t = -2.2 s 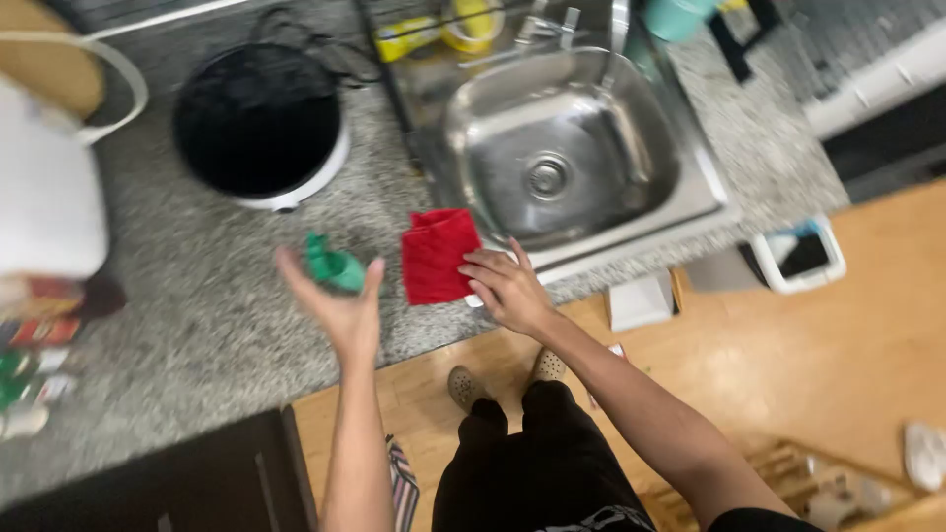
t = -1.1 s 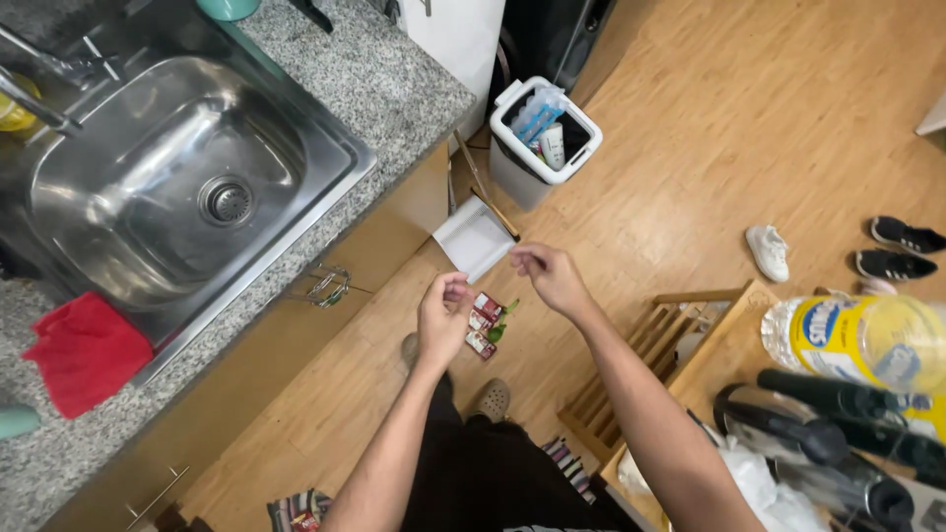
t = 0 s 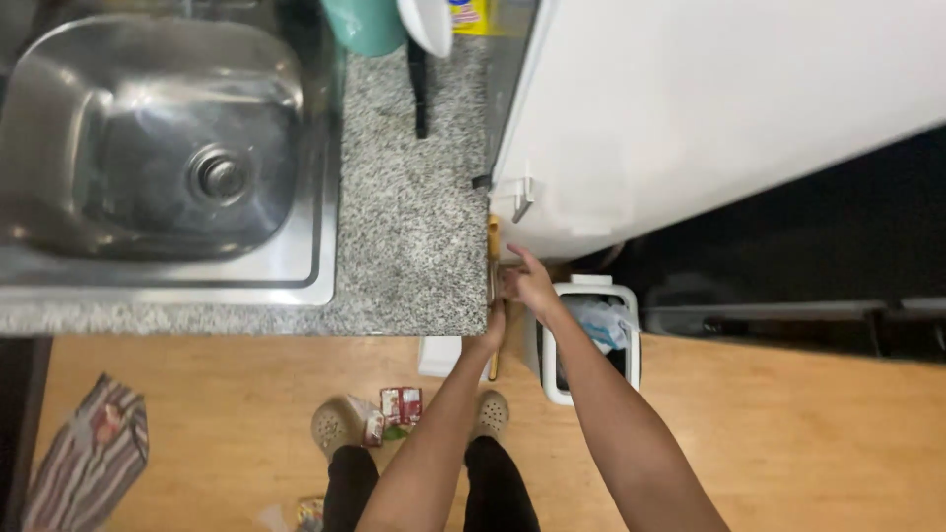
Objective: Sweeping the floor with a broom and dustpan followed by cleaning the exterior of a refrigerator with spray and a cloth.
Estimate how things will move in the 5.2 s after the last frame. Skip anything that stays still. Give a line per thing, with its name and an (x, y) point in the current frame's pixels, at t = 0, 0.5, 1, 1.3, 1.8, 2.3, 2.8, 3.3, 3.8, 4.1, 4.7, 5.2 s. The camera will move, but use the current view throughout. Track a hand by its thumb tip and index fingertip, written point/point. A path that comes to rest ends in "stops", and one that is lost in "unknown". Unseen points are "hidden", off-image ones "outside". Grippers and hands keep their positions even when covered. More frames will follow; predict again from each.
broom with yellow grip and head: (494, 273) (514, 302) (530, 404) (489, 439) (358, 455) (269, 394) (359, 417) (447, 505) (449, 447) outside (277, 508) (164, 516)
white long-handled dustpan: (443, 355) (439, 337) (395, 392) (353, 458) (318, 517) (324, 526) (361, 513) (385, 505) (388, 500) (375, 514) (324, 502) (310, 501)
red and white wrappers: (396, 408) (396, 408) (396, 408) (396, 408) (396, 408) (396, 408) (396, 408) outside outside outside outside outside
green leafy scrap: (395, 433) (395, 433) (395, 433) (395, 433) (395, 433) (395, 433) (395, 433) (395, 469) (398, 477) (391, 493) (341, 477) (318, 470)
left hand: (498, 298)/(491, 293) (483, 340)/(484, 327) (375, 503)/(375, 506) outside outside outside outside outside outside outside outside outside
right hand: (509, 281)/(509, 246) (534, 282)/(519, 288) (562, 443)/(555, 429) (534, 502)/(523, 473) (390, 490)/(374, 471) (283, 429)/(271, 414) (407, 463)/(390, 445) outside (489, 520)/(486, 502) outside outside outside

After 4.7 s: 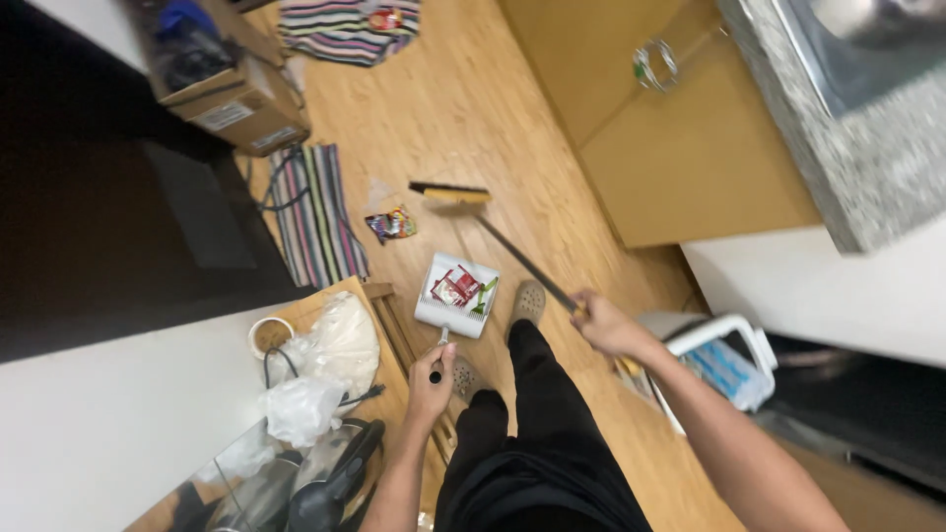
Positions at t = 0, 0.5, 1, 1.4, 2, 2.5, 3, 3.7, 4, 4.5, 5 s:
broom with yellow grip and head: (532, 269) (409, 163) (472, 206) (476, 152) outside outside outside outside (485, 28) (501, 42) (437, 63)
white long-handled dustpan: (457, 296) (436, 250) (407, 200) (383, 156) (378, 73) outside outside outside outside outside outside
red and white wrappers: (457, 285) (422, 222) (387, 174) (359, 134) (354, 31) outside outside outside outside outside outside
multicolored snack wrapper: (390, 225) (390, 225) (439, 204) (438, 204) (429, 168) (414, 112) (408, 95) (403, 92) (413, 89) (422, 102) (404, 103)
red and orange snack packet: (384, 19) (384, 19) (384, 19) (384, 19) (384, 19) outside outside outside outside outside outside
green leafy scrap: (483, 297) (475, 279) (466, 242) hidden hidden hidden hidden hidden hidden hidden (424, 121)
left hand: (451, 347)/(452, 352) (436, 313)/(444, 311) (421, 235)/(425, 241) (413, 189)/(420, 196) (394, 105)/(398, 111) (368, 38)/(371, 45) outside outside outside (352, 19)/(357, 10) (358, 20)/(358, 24)
right hand: (572, 318)/(568, 304) (455, 198)/(449, 191) (532, 234)/(521, 226) (536, 161)/(528, 162) outside outside outside (500, 1)/(504, 0) (515, 68)/(515, 60) (512, 79)/(518, 84) (469, 100)/(468, 103)

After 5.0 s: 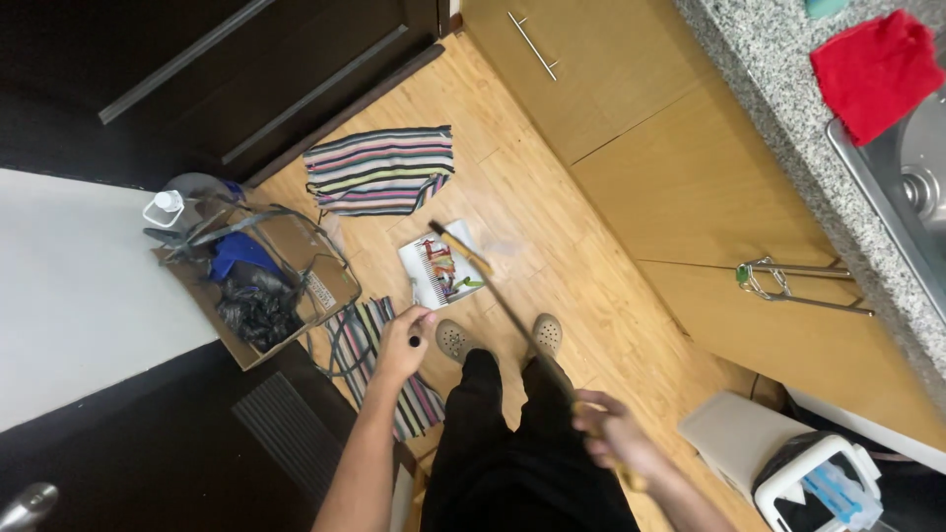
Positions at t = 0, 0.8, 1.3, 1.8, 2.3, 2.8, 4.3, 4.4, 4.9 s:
broom with yellow grip and head: (529, 340) (524, 341) (556, 374) (620, 439) (685, 526) (626, 418) (378, 261) (350, 243) (386, 279)
white long-handled dustpan: (442, 266) (442, 279) (467, 307) (529, 358) (549, 390) (470, 369) (329, 342) (329, 338) (319, 347)
red and white wrappers: (436, 256) (436, 269) (462, 296) (517, 349) (539, 382) (453, 370) (314, 346) (314, 341) (304, 352)
multicolored snack wrapper: (446, 279) (442, 294) (468, 324) (533, 375) (566, 397) (487, 373) (345, 341) (344, 336) (335, 342)
red and orange snack packet: (440, 256) (439, 270) (464, 297) (520, 346) (548, 377) (467, 355) (338, 336) (337, 332) (329, 342)
green leafy scrap: (466, 282) (465, 299) (486, 329) (556, 372) (584, 394) (503, 358) (353, 323) (353, 319) (340, 326)
left hand: (435, 316)/(433, 313) (420, 342)/(422, 335) (425, 364)/(430, 359) (461, 422)/(466, 419) (475, 470)/(483, 460) (428, 469)/(442, 462) (373, 382)/(384, 378) (373, 382)/(387, 381) (355, 390)/(361, 379)
right hand: (587, 414)/(577, 397) (527, 391)/(523, 394) (603, 475)/(595, 452) (646, 502)/(648, 492) outside (723, 517)/(709, 485) (450, 288)/(436, 275) (423, 280)/(409, 265) (465, 289)/(446, 283)

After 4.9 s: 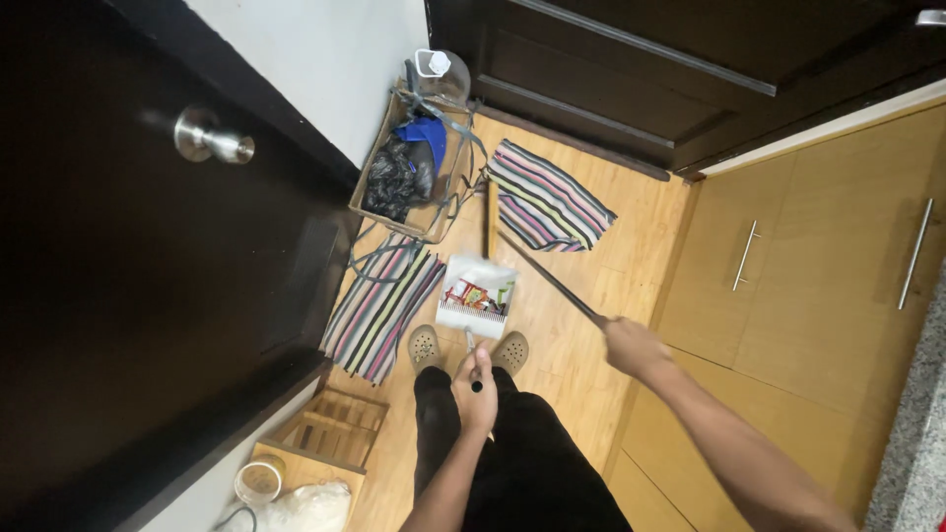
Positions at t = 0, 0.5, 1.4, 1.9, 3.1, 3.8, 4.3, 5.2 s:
broom with yellow grip and head: (554, 282) (554, 291) (632, 281) (635, 316) outside outside outside outside
white long-handled dustpan: (476, 297) (485, 290) (557, 281) (580, 287) (653, 500) (675, 517) (603, 517) (556, 502)
striped floor mat: (548, 198) (548, 198) (548, 198) (569, 220) (642, 452) (589, 401) stops
red and white wrappers: (463, 293) (472, 284) (543, 271) (567, 279) (655, 484) (684, 505) (614, 507) (567, 494)
multicolored snack wrapper: (489, 303) (498, 299) (565, 298) (584, 304) (641, 513) (663, 529) (587, 523) (539, 505)
red and orange snack packet: (475, 296) (484, 288) (553, 282) (577, 287) (650, 497) (678, 514) (605, 515) (558, 500)
green leafy scrap: (503, 294) (513, 288) (582, 297) (603, 304) outside outside outside (535, 527)
left hand: (482, 352)/(485, 345) (489, 357)/(489, 352) (489, 393)/(494, 395) (476, 376)/(481, 386) (513, 460)/(506, 467) (582, 477)/(568, 476) (541, 466)/(526, 463) (517, 471)/(515, 461)
right hand: (615, 340)/(599, 322) (594, 367)/(589, 350) (651, 358)/(651, 339) (652, 380)/(649, 365) outside outside outside outside

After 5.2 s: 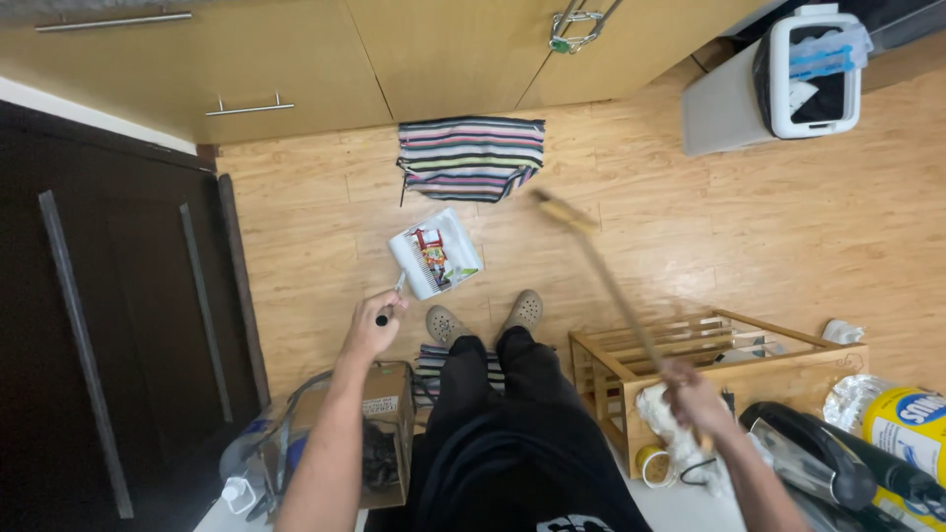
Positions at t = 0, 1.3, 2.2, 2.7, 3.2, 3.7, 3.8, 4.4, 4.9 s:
broom with yellow grip and head: (618, 299) (709, 302) outside outside outside outside outside outside outside
white long-handled dustpan: (436, 254) (556, 190) outside outside outside outside outside outside outside
red and white wrappers: (427, 244) (555, 171) outside outside outside outside outside outside outside
multicolored snack wrapper: (440, 272) (550, 211) outside hidden hidden hidden hidden outside outside
red and orange snack packet: (435, 253) (557, 188) outside outside outside outside outside hidden hidden
green leafy scrap: (463, 273) (576, 227) outside outside outside outside outside hidden hidden
left hand: (401, 300)/(395, 302) (515, 219)/(497, 223) outside outside outside outside outside outside outside
right hand: (671, 383)/(665, 369) (739, 388)/(732, 357) outside outside outside outside outside outside outside

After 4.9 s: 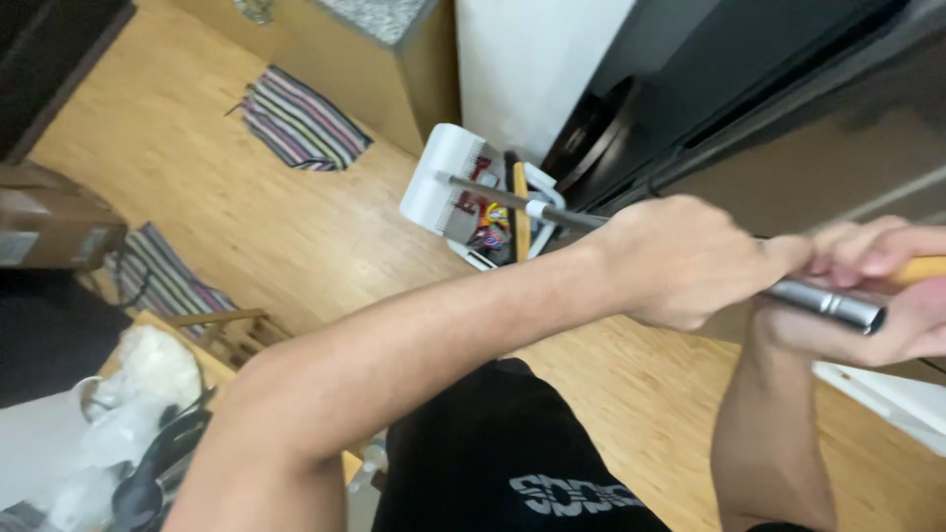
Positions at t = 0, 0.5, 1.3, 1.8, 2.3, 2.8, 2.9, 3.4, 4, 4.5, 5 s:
broom with yellow grip and head: (680, 248) (673, 256) (676, 259) (721, 283) (722, 276) (645, 238) (578, 196) (331, 98) (416, 147) (485, 122) (477, 136)
white long-handled dustpan: (451, 185) (446, 211) (450, 220) (440, 219) (443, 203) (385, 245) (336, 226) (292, 151) (411, 163) (436, 147) (428, 130)
red and white wrappers: (476, 185) (504, 242) stops
left hand: (722, 292)/(759, 248) (713, 288)/(763, 247) (739, 292)/(782, 242) (716, 273)/(743, 217) (713, 241)/(728, 190) (501, 131)/(490, 75) (442, 115)/(436, 67) (342, 103)/(361, 82) (425, 138)/(438, 128) (480, 129)/(485, 115) (464, 140)/(469, 128)
right hand: outside/(859, 272) (933, 278)/(880, 274) (921, 330)/(905, 287) (938, 379)/(889, 331) outside/(924, 332) (915, 298)/(815, 267) (784, 205)/(776, 200) (360, 93)/(377, 93) (448, 129)/(455, 130) (500, 111)/(504, 109) (499, 119)/(518, 120)

